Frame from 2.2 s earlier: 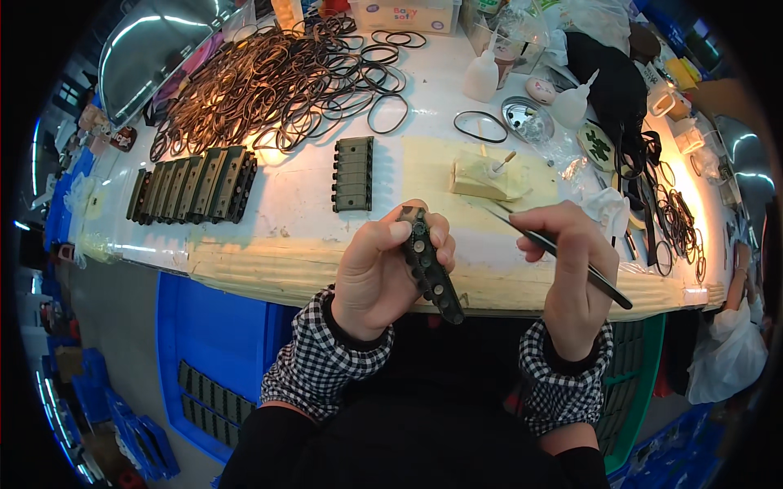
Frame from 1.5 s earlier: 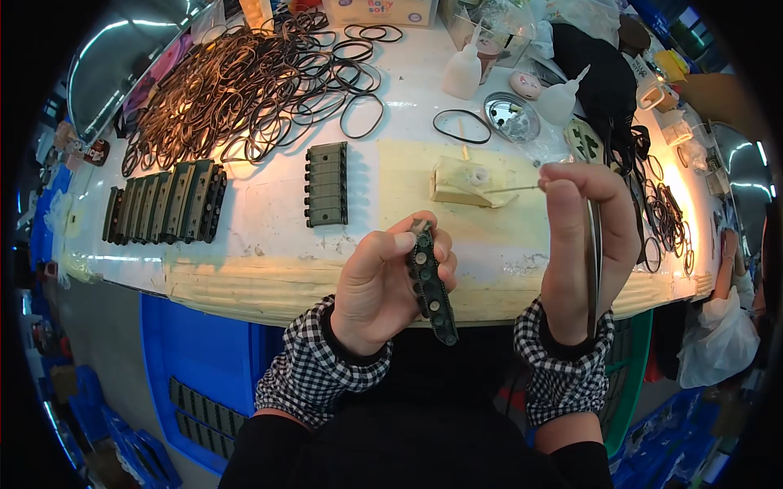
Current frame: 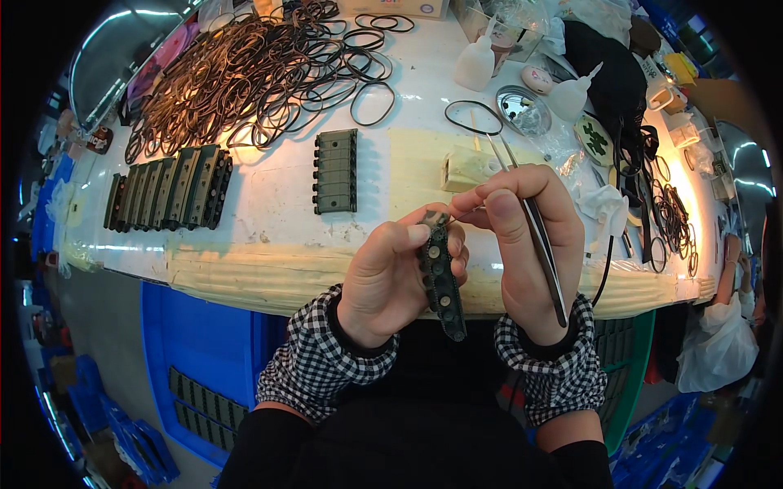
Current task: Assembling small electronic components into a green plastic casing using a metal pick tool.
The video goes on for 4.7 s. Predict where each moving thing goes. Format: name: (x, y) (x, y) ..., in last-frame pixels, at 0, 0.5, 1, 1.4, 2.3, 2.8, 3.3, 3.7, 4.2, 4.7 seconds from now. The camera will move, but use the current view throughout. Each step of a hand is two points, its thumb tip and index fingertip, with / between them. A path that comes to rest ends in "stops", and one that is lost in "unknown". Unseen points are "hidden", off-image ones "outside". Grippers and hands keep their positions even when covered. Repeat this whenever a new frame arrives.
green plastic casing with wheels: (442, 274) (444, 274) (443, 275) (444, 275) (413, 226) (429, 231) (429, 231) (428, 231) (411, 237) (428, 259)
metal tweezers: (535, 229) (544, 205) (538, 223) (543, 223) (573, 219) (545, 232) (544, 233) (552, 229) (539, 192) (530, 280)
thin metal pick: (462, 211) (504, 165) (476, 212) (476, 212) (504, 187) (472, 224) (471, 225) (473, 219) (494, 189) (510, 164)
left hand: (413, 226)/(450, 217) (413, 226)/(439, 217) (420, 224)/(462, 210) (421, 224)/(465, 208) (438, 238)/(427, 195) (450, 242)/(444, 205) unknown
right hand: (503, 187)/(488, 189) (520, 153)/(527, 150) (501, 184)/(490, 190) (508, 180)/(492, 187) (528, 174)/(536, 172) (490, 207)/(498, 205) (487, 209)/(498, 206) (507, 196)/(512, 191) (512, 162)/(527, 142) (462, 269)/(470, 235)

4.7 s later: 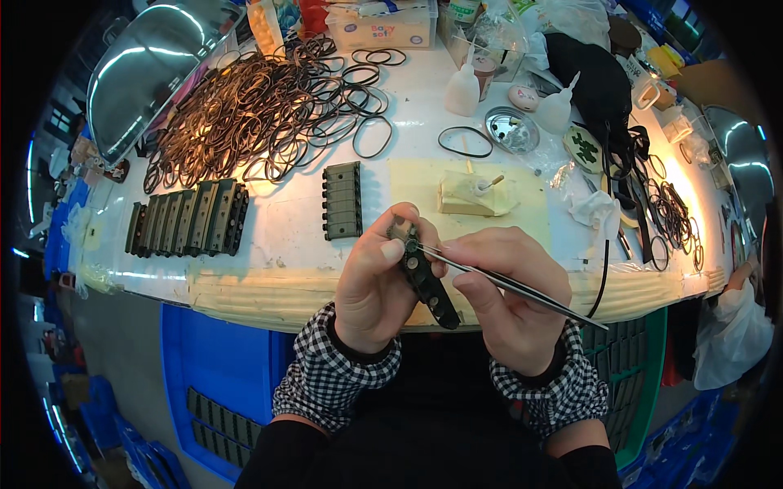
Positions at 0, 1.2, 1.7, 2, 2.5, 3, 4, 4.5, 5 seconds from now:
green plastic casing with wheels: (422, 274) (426, 281) (447, 265) (445, 226) (406, 205) (396, 208) (392, 204) stops
metal tweezers: (511, 285) (511, 298) (540, 273) (589, 219) outside outside outside outside (520, 55)
smartphone in red case: hidden outside outside outside outside outside outside outside (707, 64)
left hand: (381, 240)/(413, 211) (391, 252)/(418, 227) (417, 225)/(442, 206) (411, 191)/(437, 174) (378, 177)/(396, 162) (359, 189)/(383, 168) (361, 190)/(382, 169) unknown
right hand: (450, 280)/(453, 249) (444, 283)/(450, 258) (470, 260)/(472, 230) (513, 208)/(513, 163) outside outside (387, 11)/outside outside (748, 176)/(709, 104)

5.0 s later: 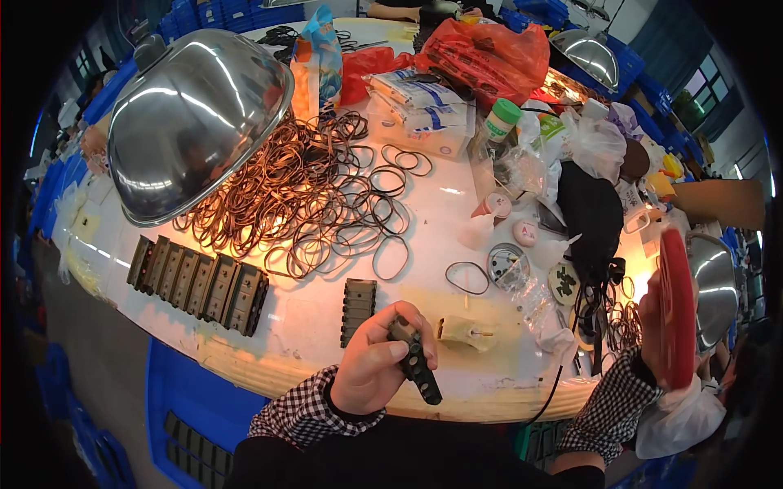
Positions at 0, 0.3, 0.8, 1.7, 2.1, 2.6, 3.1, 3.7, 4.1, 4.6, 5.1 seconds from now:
green plastic casing with wheels: (416, 362) (418, 352) (429, 348) (437, 353) (439, 357) (439, 360) (426, 382) (416, 392) stops
metal tweezers: (537, 250) (549, 420) outside (454, 486) (509, 421) (483, 441) (476, 419) (468, 412) (468, 412) (470, 415) (464, 410)
smartphone in red case: (677, 306) (438, 455) (430, 482) outside outside stops
left hand: (401, 347)/(412, 325) (398, 330)/(408, 308) (415, 322)/(426, 301) (431, 329)/(447, 313) (437, 336)/(455, 315) (437, 337)/(455, 316) (409, 354)/(434, 339) (404, 368)/(427, 353) stops
right hand: (673, 369)/(671, 305) (513, 487)/(537, 424) outside outside (489, 453)/(509, 416) (450, 469)/(474, 442) (476, 440)/(468, 384) (437, 403)/(439, 383) (435, 399)/(436, 382) stops

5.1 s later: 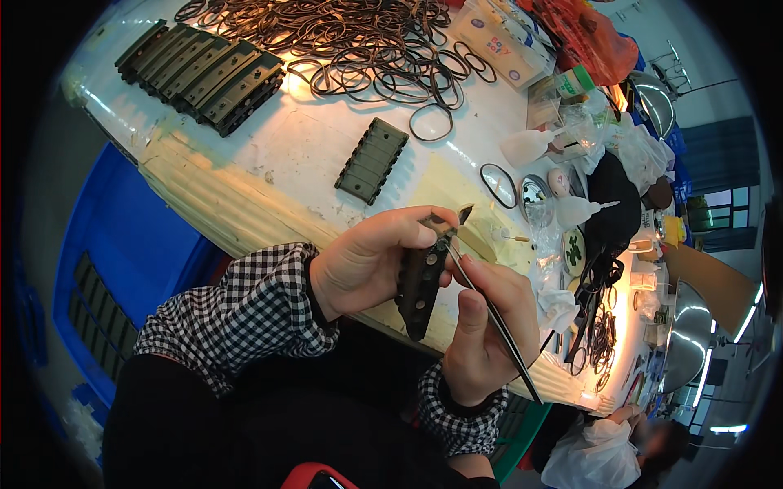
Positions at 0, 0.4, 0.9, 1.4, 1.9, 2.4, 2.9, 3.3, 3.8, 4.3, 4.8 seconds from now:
green plastic casing with wheels: (422, 276) (422, 277) (422, 281) (420, 288) (421, 289) (436, 250) (442, 248) (399, 176) (375, 238) (362, 217) (378, 222)
metal tweezers: (494, 318) (495, 319) (498, 319) (506, 319) (509, 319) (499, 318) (487, 335) (547, 354) (404, 32) (325, 11) (377, 17)
left hand: (426, 227)/(452, 228) (421, 232)/(457, 228) (429, 231)/(456, 231) (430, 238)/(458, 243) (431, 240)/(460, 243) (450, 243)/(463, 210) (449, 248)/(467, 205) (403, 134)/(430, 125) (368, 237)/(458, 205) (345, 207)/(455, 167) (369, 213)/(461, 168)
right hand: (457, 284)/(467, 261) (455, 286)/(465, 263) (456, 288)/(467, 264) (460, 291)/(470, 265) (465, 293)/(476, 269) (445, 301)/(472, 297) (446, 303)/(472, 302) (537, 322)/(541, 236) (393, 19)/(374, 7) (315, 6)/(317, 3) (376, 7)/outside

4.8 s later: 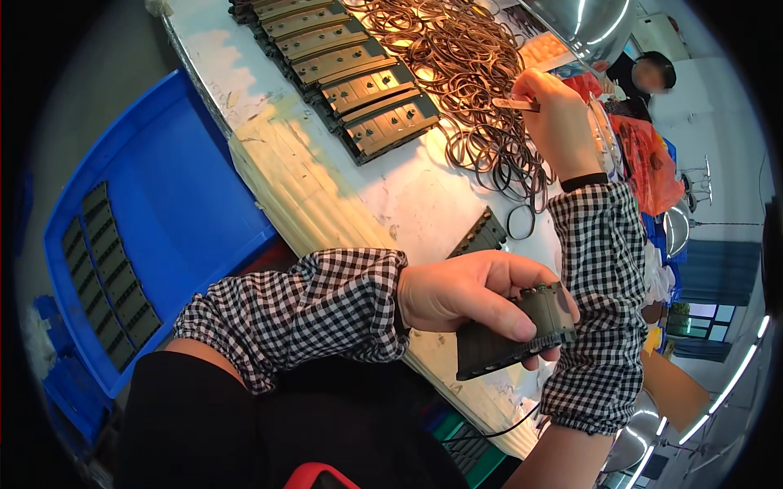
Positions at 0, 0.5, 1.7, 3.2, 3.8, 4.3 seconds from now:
green plastic casing with wheels: (514, 333) (515, 327) (492, 302) (499, 352) (495, 341) (495, 366)
metal tweezers: (519, 105) (516, 103) (642, 318) (540, 412) (552, 406) (540, 394)
black rubber track loop: hidden hidden (576, 260) (530, 347) (536, 355) (520, 345)
left hand: (526, 337)/(568, 313) (525, 325)/(565, 303) (505, 292)/(539, 259) (521, 324)/(538, 315) (512, 302)/(521, 320) (510, 373)/(511, 333)
right hand: (522, 94)/(520, 85) (524, 106)/(516, 90) (617, 282)/(604, 252) (521, 366)/(532, 362) (538, 365)/(541, 354) (519, 354)/(525, 345)

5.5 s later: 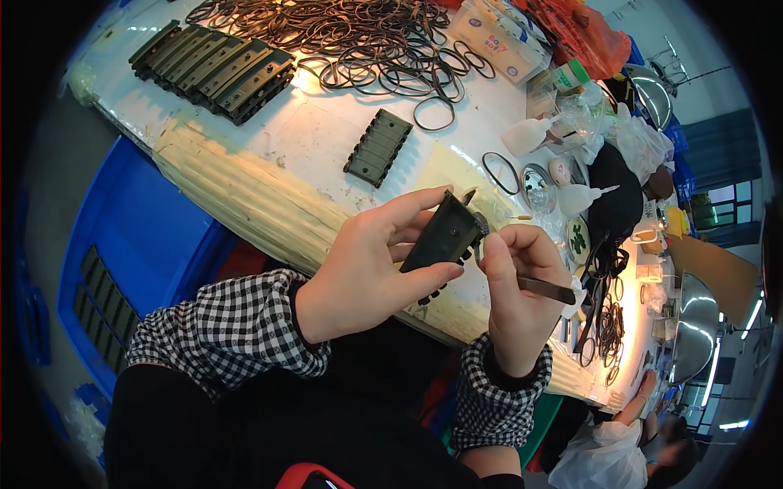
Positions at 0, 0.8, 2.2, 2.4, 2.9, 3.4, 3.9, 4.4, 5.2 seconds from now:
green plastic casing with wheels: (440, 242) (434, 236) (420, 281) (414, 283) (411, 261) (410, 263) (409, 259) (408, 269) (407, 285)
metal tweezers: (538, 287) (504, 286) (516, 289) (510, 305) (547, 391) (544, 397) (542, 403) (539, 409) (480, 331)
black rubber track loop: (481, 240) (477, 229) (460, 276) (460, 279) (459, 254) (456, 261) (454, 257) (453, 271) (445, 289)
left hand: (451, 278)/(452, 191) (441, 264)/(444, 182) (437, 251)/(457, 253) (435, 253)/(453, 255) (431, 229)/(450, 228) (436, 234)/(451, 229) (427, 230)/(447, 226) (427, 245)/(449, 233) (431, 282)/(450, 254)
right hand: (488, 241)/(491, 241) (455, 247)/(461, 254) (469, 247)/(476, 237) (467, 252)/(475, 243) (467, 348)/(494, 329) outside/(463, 482) outside/(460, 481) (487, 408)/(502, 354) (456, 264)/(463, 257)

